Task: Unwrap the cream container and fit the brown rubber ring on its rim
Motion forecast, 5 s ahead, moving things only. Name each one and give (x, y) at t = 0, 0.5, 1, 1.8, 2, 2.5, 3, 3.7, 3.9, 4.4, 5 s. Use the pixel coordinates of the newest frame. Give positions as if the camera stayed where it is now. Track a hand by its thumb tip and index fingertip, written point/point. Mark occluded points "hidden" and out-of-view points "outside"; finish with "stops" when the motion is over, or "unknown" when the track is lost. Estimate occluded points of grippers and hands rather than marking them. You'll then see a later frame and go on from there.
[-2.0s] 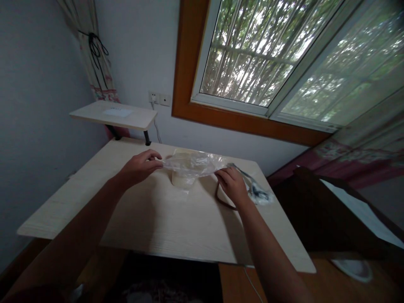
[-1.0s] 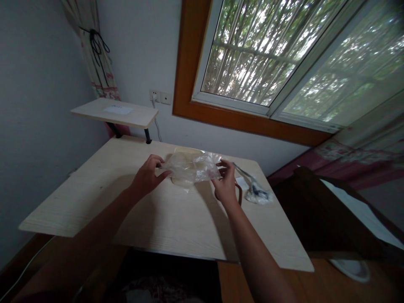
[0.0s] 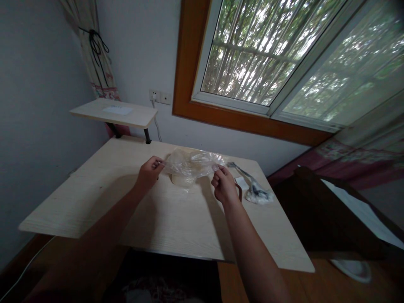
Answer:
left hand: (164, 164)/(163, 164) (169, 162)/(165, 168) (167, 171)/(164, 176) (167, 174)/(172, 167) (170, 176)/(173, 169) (169, 163)/(170, 167) (171, 154)/(175, 154) (168, 156)/(165, 161) (168, 157)/(166, 160) (169, 159)/(168, 162) (170, 159)/(167, 158)
right hand: (214, 168)/(215, 166) (220, 163)/(217, 163) (220, 167)/(218, 172) (218, 170)/(226, 168) (214, 172)/(223, 173) (200, 174)/(205, 165) (199, 173)/(201, 167) (202, 175)/(199, 159) (201, 177)/(197, 156) (200, 176)/(199, 153) (197, 174)/(202, 154)

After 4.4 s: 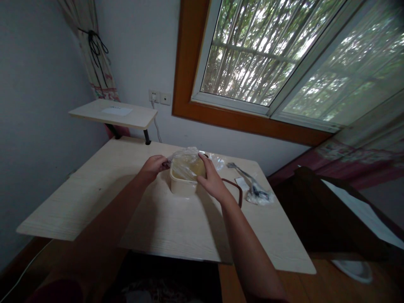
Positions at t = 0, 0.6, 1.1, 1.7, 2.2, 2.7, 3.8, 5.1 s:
left hand: (169, 161)/(167, 163) (169, 161)/(167, 159) (169, 168)/(175, 164) (164, 178)/(167, 178) (164, 181)/(168, 178) (168, 163)/(170, 160) (170, 157)/(168, 161) (181, 186)/(185, 177)
right hand: (199, 178)/(199, 154) (197, 175)/(202, 155) (200, 173)/(205, 156) (199, 183)/(204, 166) (201, 180)/(204, 164) (204, 173)/(203, 160) (201, 175)/(196, 163) (201, 189)/(203, 182)

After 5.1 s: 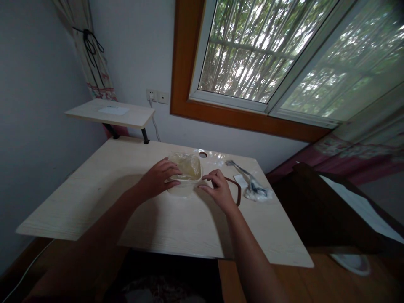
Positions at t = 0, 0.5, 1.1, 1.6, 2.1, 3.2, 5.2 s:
cream plastic container: (184, 173) (182, 173) (182, 173) (182, 173) (181, 173) (186, 178) (188, 183)
clear plastic bag: (185, 167) (183, 167) (183, 167) (183, 166) (182, 168) (186, 175) (187, 182)
left hand: (179, 183)/(183, 175) (174, 182)/(171, 160) (161, 181)/(164, 161) (175, 183)/(179, 175) (171, 173)/(170, 172) (171, 183)/(168, 176) (176, 184)/(172, 179)
right hand: (199, 186)/(201, 179) (197, 186)/(196, 184) (198, 188)/(197, 186) (191, 185)/(189, 177) (190, 186)/(191, 184) (179, 174)/(177, 170) unknown

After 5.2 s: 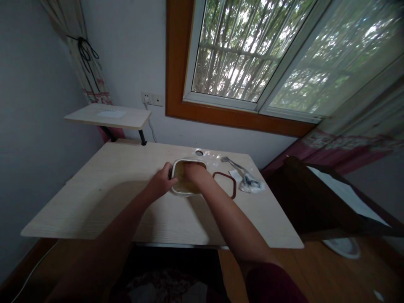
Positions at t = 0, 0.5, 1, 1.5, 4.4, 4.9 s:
cream plastic container: (186, 178) (187, 178) (185, 177) (175, 173) (169, 179) (170, 179)
clear plastic bag: (185, 177) (187, 177) (184, 174) (174, 173) (169, 178) (170, 179)
left hand: (175, 179)/(171, 175) (174, 180)/(170, 175) (171, 177)/(167, 173) (162, 171)/(158, 166) unknown

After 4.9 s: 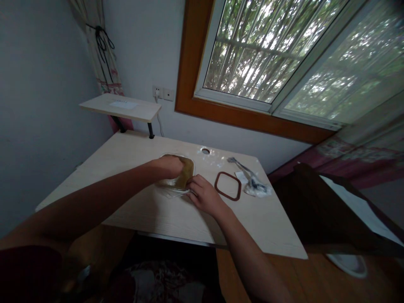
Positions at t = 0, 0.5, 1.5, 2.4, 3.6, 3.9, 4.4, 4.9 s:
cream plastic container: (176, 173) (177, 174) (182, 174) (185, 173) stops
clear plastic bag: (176, 173) (177, 174) (181, 173) (185, 171) stops
right hand: (187, 193)/(186, 192) (188, 194)/(187, 194) (198, 162)/(197, 156) (205, 160)/(204, 161) (201, 184)/(204, 176) (203, 184)/(205, 175) (206, 162)/(205, 155) (196, 161)/(192, 160)

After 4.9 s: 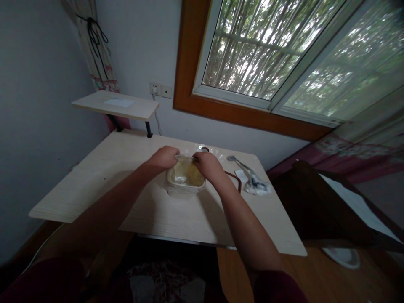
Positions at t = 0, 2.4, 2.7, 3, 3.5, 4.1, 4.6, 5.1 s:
cream plastic container: (186, 175) (199, 179) (198, 179) (200, 176) (195, 177) (194, 175) (197, 178) (195, 182)
clear plastic bag: (186, 173) (198, 173) (198, 174) (199, 173) (195, 174) (193, 174) (194, 174) (193, 179)
left hand: (176, 160)/(179, 161) (187, 178)/(185, 174) (187, 172)/(183, 170) (188, 166)/(184, 166) (182, 168)/(177, 168) (183, 167)/(175, 168) (181, 166)/(183, 161) (190, 160)/(190, 161)

